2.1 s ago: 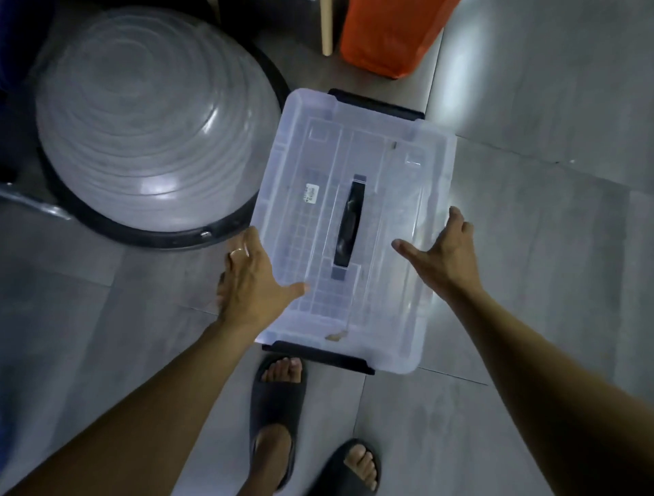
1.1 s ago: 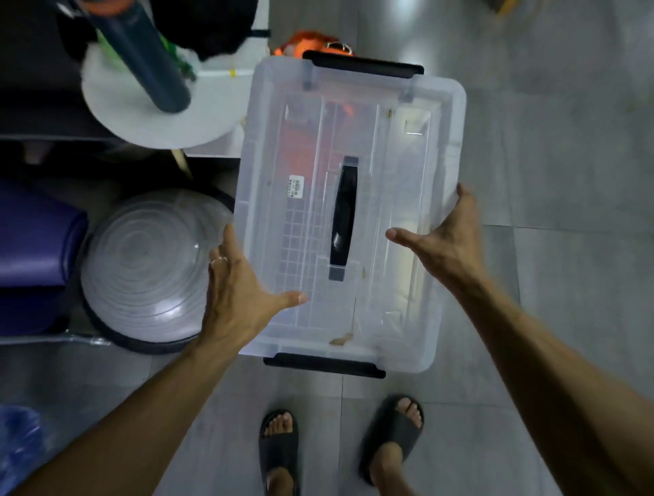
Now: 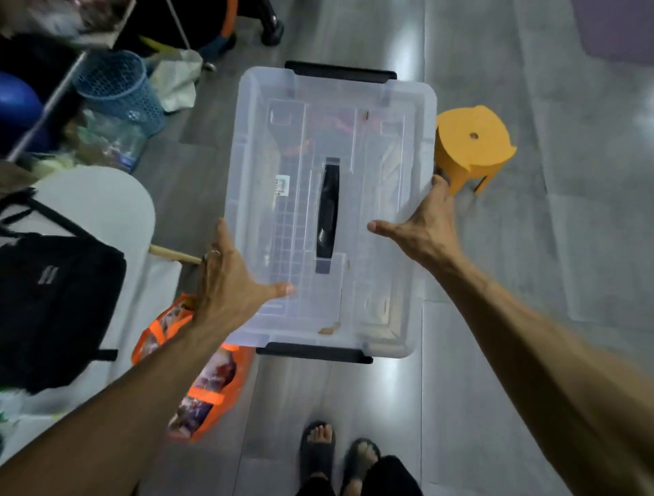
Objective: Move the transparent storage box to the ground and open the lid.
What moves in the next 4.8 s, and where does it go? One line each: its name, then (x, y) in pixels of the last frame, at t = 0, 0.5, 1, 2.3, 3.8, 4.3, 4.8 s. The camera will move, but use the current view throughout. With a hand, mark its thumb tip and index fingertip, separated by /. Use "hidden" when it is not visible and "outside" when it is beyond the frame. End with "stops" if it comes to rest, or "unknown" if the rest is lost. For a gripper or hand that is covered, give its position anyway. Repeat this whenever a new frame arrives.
transparent storage box with black latches: (329, 217) (358, 53) outside (425, 44) (413, 51) (414, 54) (387, 51)
transparent lid with black handle: (329, 212) (364, 22) outside (432, 15) (429, 16) stops
left hand: (295, 286)/(218, 217) (341, 75)/(291, 23) outside (423, 31)/(411, 17) (452, 34)/(442, 21) (449, 29)/(438, 23) (421, 32)/(420, 27)
right hand: (368, 219)/(428, 172) (389, 31)/(427, 11) outside (439, 34)/(459, 40) (466, 25)/(466, 28) (466, 23)/(470, 25) (460, 22)/(462, 31)

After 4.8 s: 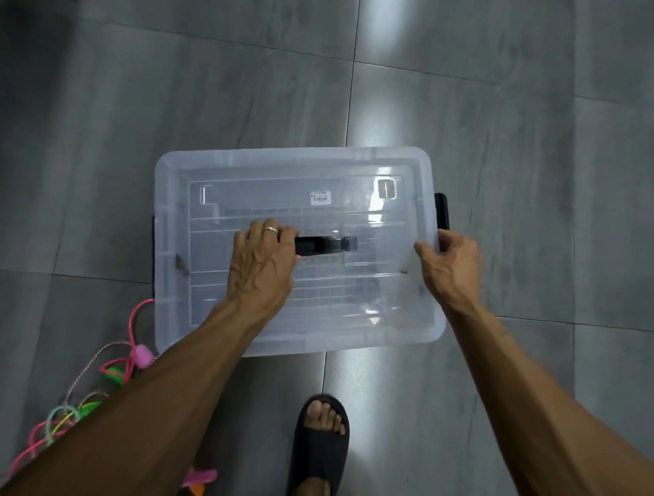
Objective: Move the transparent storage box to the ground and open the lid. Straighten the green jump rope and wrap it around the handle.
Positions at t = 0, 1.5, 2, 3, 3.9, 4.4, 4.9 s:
transparent lid with black handle: (296, 248) outside outside outside stops
green jump rope: (82, 411) (82, 411) (82, 411) outside outside hidden outside
left hand: (289, 258)/(287, 238) outside outside outside outside unknown
right hand: (418, 240)/(425, 248) (5, 289)/(18, 285) (42, 300)/(48, 277) outside outside outside unknown

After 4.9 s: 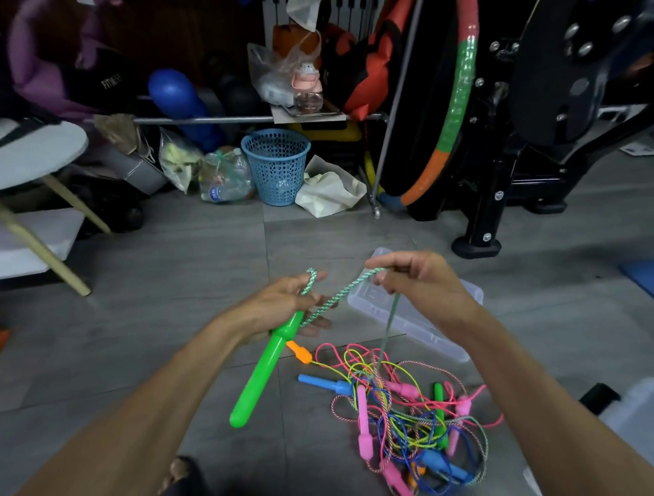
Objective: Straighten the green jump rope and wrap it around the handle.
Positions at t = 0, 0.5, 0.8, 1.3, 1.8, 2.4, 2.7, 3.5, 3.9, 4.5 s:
green jump rope: (293, 319) (310, 302) (290, 283) (324, 307) (315, 315) (282, 281) (320, 307) (290, 291) (298, 288) (323, 328)
left hand: (322, 295)/(330, 271) (340, 270)/(355, 262) (292, 231)/(311, 223) (341, 271)/(342, 249) (358, 290)/(367, 302) (282, 240)/(282, 228) (344, 290)/(349, 257) (294, 242)/(313, 242) (309, 252)/(323, 243) (366, 301)/(374, 318)
right hand: (374, 279)/(364, 266) (385, 271)/(395, 279) (402, 291)/(406, 293) (349, 325)/(345, 322) (381, 274)/(395, 281) (373, 295)/(376, 313) (356, 280)/(359, 303) (399, 312)/(409, 314) (376, 300)/(376, 321) (378, 284)/(373, 272)

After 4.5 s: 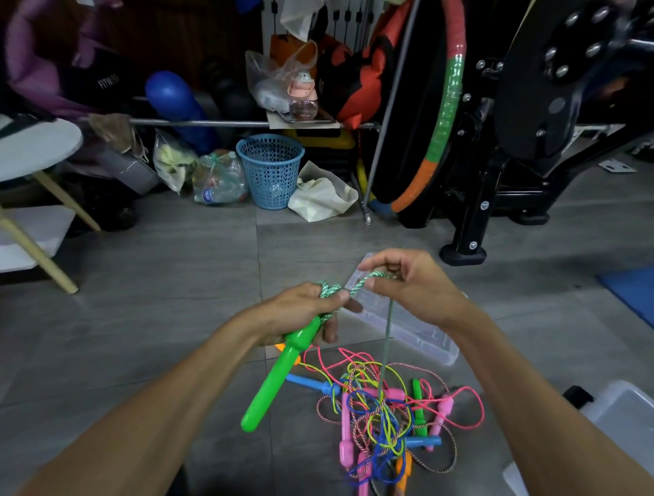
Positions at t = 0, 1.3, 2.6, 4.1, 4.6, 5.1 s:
green jump rope: (310, 322) (294, 283) (275, 295) (326, 309) (284, 275) (316, 314)
left hand: (351, 297)/(359, 314) (307, 254)/(298, 230) (294, 260)/(298, 273) (358, 300)/(378, 304) (300, 243)/(317, 242) (348, 304)/(340, 334)
right hand: (363, 282)/(359, 270) (349, 325)/(345, 339) (387, 257)/(376, 266) (370, 285)/(379, 285) (366, 296)/(367, 306) (355, 310)/(350, 290)

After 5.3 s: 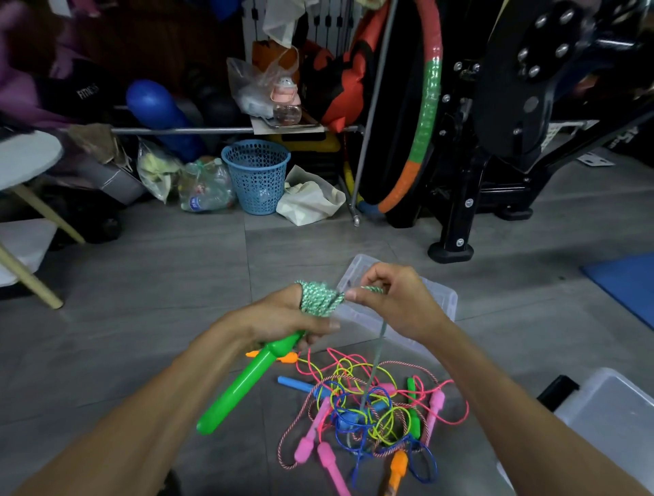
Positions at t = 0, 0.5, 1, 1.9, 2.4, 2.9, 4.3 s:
green jump rope: (307, 312) (289, 297) (273, 289) (297, 309) (287, 296) (268, 306) (295, 294)
left hand: (342, 325)/(335, 322) (320, 295)/(331, 282) (284, 256)/(298, 243) (328, 314)/(326, 330) (314, 275)/(332, 280) (293, 272)/(293, 287) (322, 285)/(320, 296)
right hand: (343, 294)/(360, 293) (362, 276)/(366, 282) (379, 268)/(376, 272) (354, 316)/(349, 294) (358, 315)/(359, 312) (367, 284)/(363, 294) (344, 313)/(363, 329)

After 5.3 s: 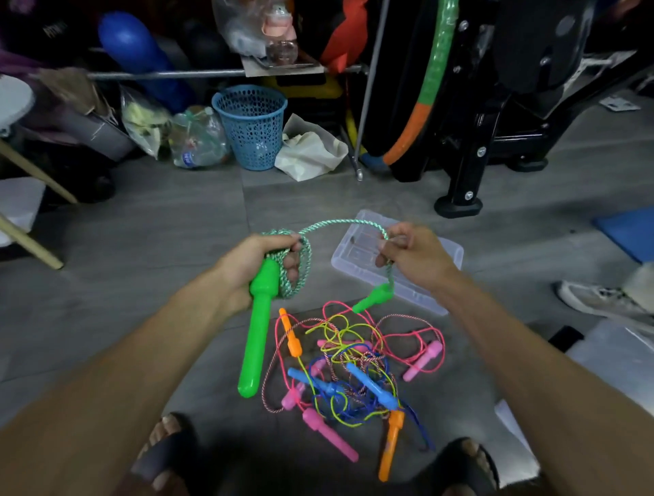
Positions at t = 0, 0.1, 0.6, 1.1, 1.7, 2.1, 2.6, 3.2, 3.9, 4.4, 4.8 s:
green jump rope: (281, 266) (289, 264) (260, 248) (260, 274) (291, 311) (290, 321) (295, 317) (302, 288) (284, 288) (308, 317) (312, 301)
left hand: (304, 241)/(301, 252) (310, 242)/(310, 251) (278, 227)/(285, 215) (288, 285)/(292, 286) (301, 335)/(311, 336) (289, 355)/(303, 353) (295, 353)/(309, 351) (300, 306)/(299, 278) (269, 288)/(265, 278) (311, 325)/(304, 308) (296, 303)/(296, 289)
right hand: (377, 240)/(379, 241) (380, 237)/(383, 238) (307, 297)/(290, 285) (306, 295)/(304, 302) (317, 314)/(285, 250) (307, 345)/(303, 314) (313, 328)/(287, 287) (316, 284)/(311, 280) (368, 260)/(360, 261) (348, 241)/(350, 228) (330, 242)/(330, 243)

